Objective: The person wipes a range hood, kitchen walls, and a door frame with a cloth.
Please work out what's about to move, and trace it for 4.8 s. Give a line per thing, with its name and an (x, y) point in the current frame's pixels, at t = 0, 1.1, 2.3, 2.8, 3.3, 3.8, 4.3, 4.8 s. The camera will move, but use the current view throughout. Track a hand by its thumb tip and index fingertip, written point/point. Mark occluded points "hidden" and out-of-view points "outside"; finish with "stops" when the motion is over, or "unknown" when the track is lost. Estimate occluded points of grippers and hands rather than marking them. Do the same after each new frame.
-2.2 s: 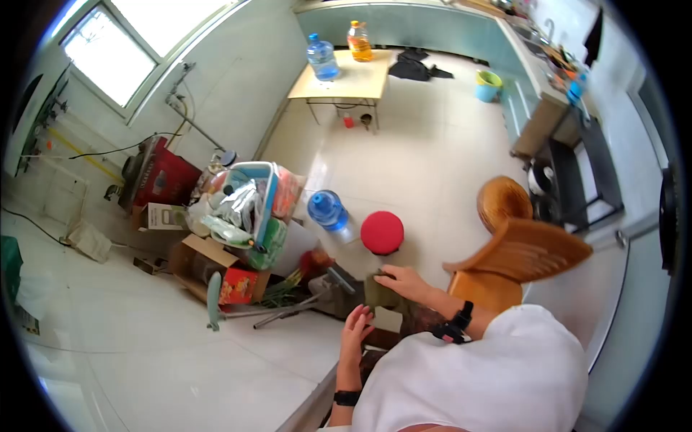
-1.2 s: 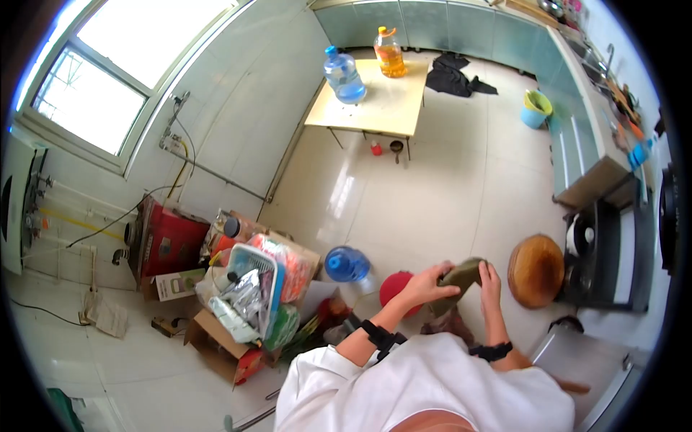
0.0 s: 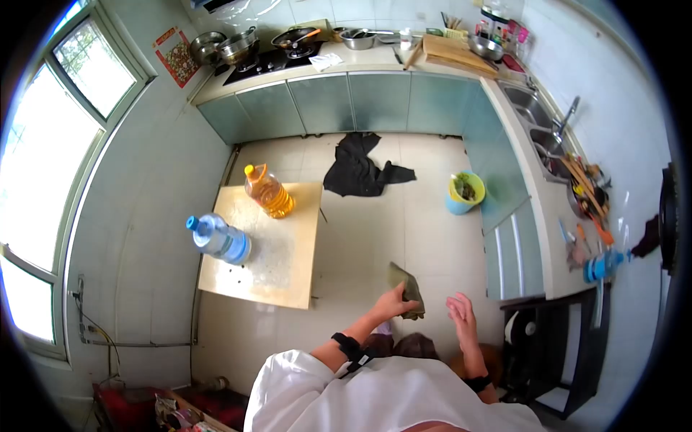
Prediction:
olive green cloth: (408, 289) (316, 59) outside outside outside outside outside outside
left hand: (420, 304)/(410, 292) (282, 87)/(282, 88) outside outside outside outside outside outside
right hand: (456, 306)/(459, 293) (324, 45)/(311, 56) outside outside outside outside outside outside

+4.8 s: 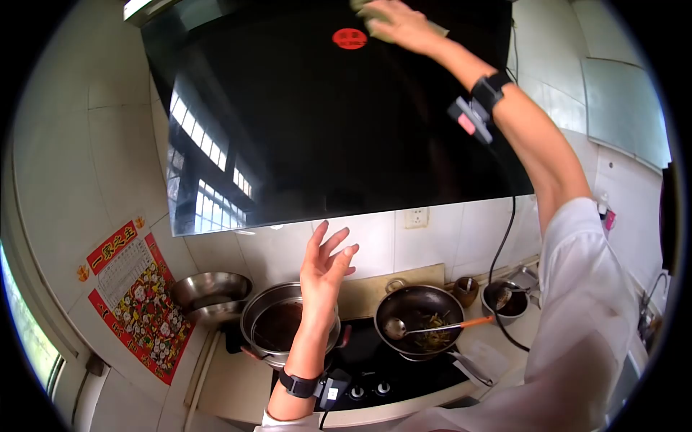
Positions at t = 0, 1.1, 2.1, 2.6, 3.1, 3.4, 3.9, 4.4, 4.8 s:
olive green cloth: (387, 15) (285, 31) (185, 199) (173, 215) (205, 160) (310, 77) (503, 139) (421, 151) (386, 127)
left hand: (348, 243)/(328, 223) (164, 245)/(183, 231) (183, 257)/(185, 225) (183, 268)/(185, 230) (182, 263)/(183, 225) (183, 263)/(185, 226) (182, 260)/(183, 227) (169, 235)/(182, 228) (172, 233)/(184, 227)
right hand: (370, 29)/(364, 10) (306, 51)/(289, 32) (210, 215)/(177, 196) (192, 238)/(166, 213) (225, 186)/(203, 157) (302, 118)/(306, 84) (491, 151)/(503, 132) (425, 190)/(429, 159) (369, 153)/(376, 124)

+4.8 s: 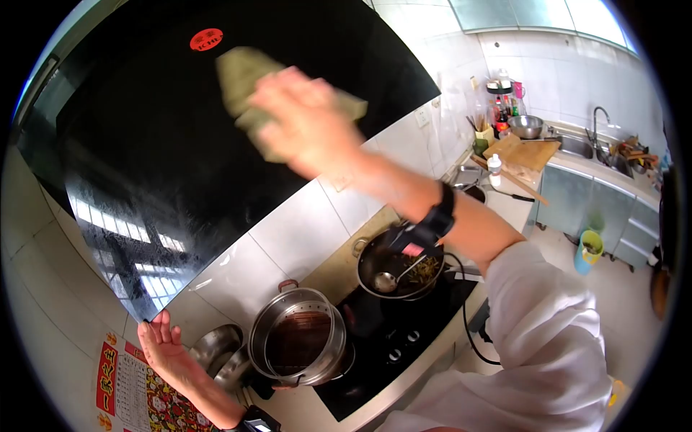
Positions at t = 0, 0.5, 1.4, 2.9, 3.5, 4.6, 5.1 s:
olive green cloth: (276, 99) (101, 218) (146, 314) (119, 265) (70, 217) (66, 124) (115, 247)
left hand: (140, 327)/(146, 314) (140, 326)/(147, 318) (125, 344)/(146, 317) (141, 326)/(150, 314) (219, 413)/(215, 399) outside/(259, 421) (265, 415)/(272, 406)
right hand: (272, 132)/(265, 102) (123, 236)/(96, 219) (180, 329)/(140, 318) (149, 266)/(114, 261) (77, 224)/(70, 210) (61, 138)/(67, 110) (140, 266)/(109, 243)

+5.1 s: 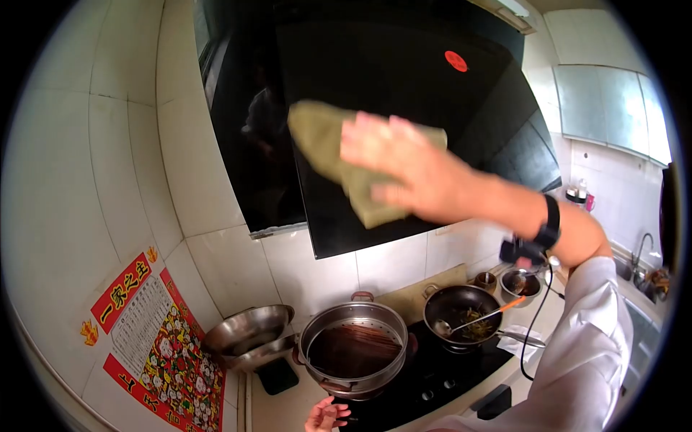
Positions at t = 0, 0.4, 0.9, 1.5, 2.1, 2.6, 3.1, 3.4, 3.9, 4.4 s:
olive green cloth: (355, 157) (358, 28) (495, 186) (528, 184) (461, 169) (382, 26) (461, 132) (400, 18) (454, 67) (489, 144)
left hand: (329, 408)/(334, 401) (350, 392)/(350, 386) (399, 346)/(386, 329) (551, 249)/(532, 177) (460, 204)/(470, 168) (392, 41)/(391, 25) (454, 170)/(472, 143) (414, 28)/(404, 14) (449, 92)/(458, 74) (481, 172)/(500, 153)
right hand: (377, 191)/(349, 148) (364, 51)/(358, 27) (516, 189)/(491, 181) (546, 203)/(516, 181) (498, 313)/(479, 314) (488, 328)/(472, 341) (481, 339)/(468, 354) unknown

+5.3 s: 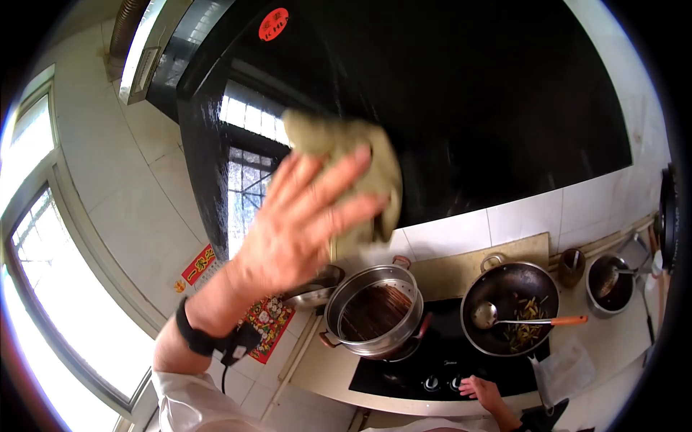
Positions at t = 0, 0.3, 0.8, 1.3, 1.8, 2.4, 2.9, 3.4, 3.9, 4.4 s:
olive green cloth: (348, 178) (281, 33) (351, 86) (369, 183) (218, 228) (218, 253) (246, 250) (220, 223) (232, 231) (183, 144)
left hand: (329, 216)/(375, 183) outside (357, 139)/(380, 90) (369, 244)/(401, 205) (245, 245)/(234, 215) (246, 270)/(231, 245) (271, 281)/(255, 252) (243, 243)/(233, 215) (251, 245)/(242, 214) (189, 139)/(186, 127)
right hand: (474, 376)/(463, 383) (468, 368)/(458, 375) (463, 375)/(454, 381) (447, 383)/(439, 390) (439, 385)/(432, 392) (442, 388)/(436, 396) (405, 401)/(403, 406) (432, 401)/(428, 407) (467, 385)/(462, 393) (444, 380)/(440, 388)

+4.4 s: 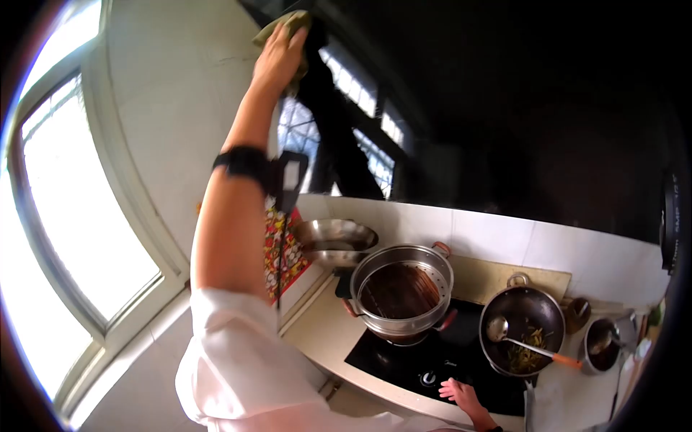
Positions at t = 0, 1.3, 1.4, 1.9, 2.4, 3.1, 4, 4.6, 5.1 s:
olive green cloth: (287, 43) outside hidden (617, 203) hidden hidden hidden hidden hidden
right hand: (454, 380)/(444, 386) (508, 411)/(498, 417) (506, 411)/(497, 417) (510, 415)/(500, 417) (507, 415)/(506, 410) (532, 396)/(520, 403) (526, 410)/(515, 416) (504, 421)/(494, 424) (520, 421)/(506, 427)

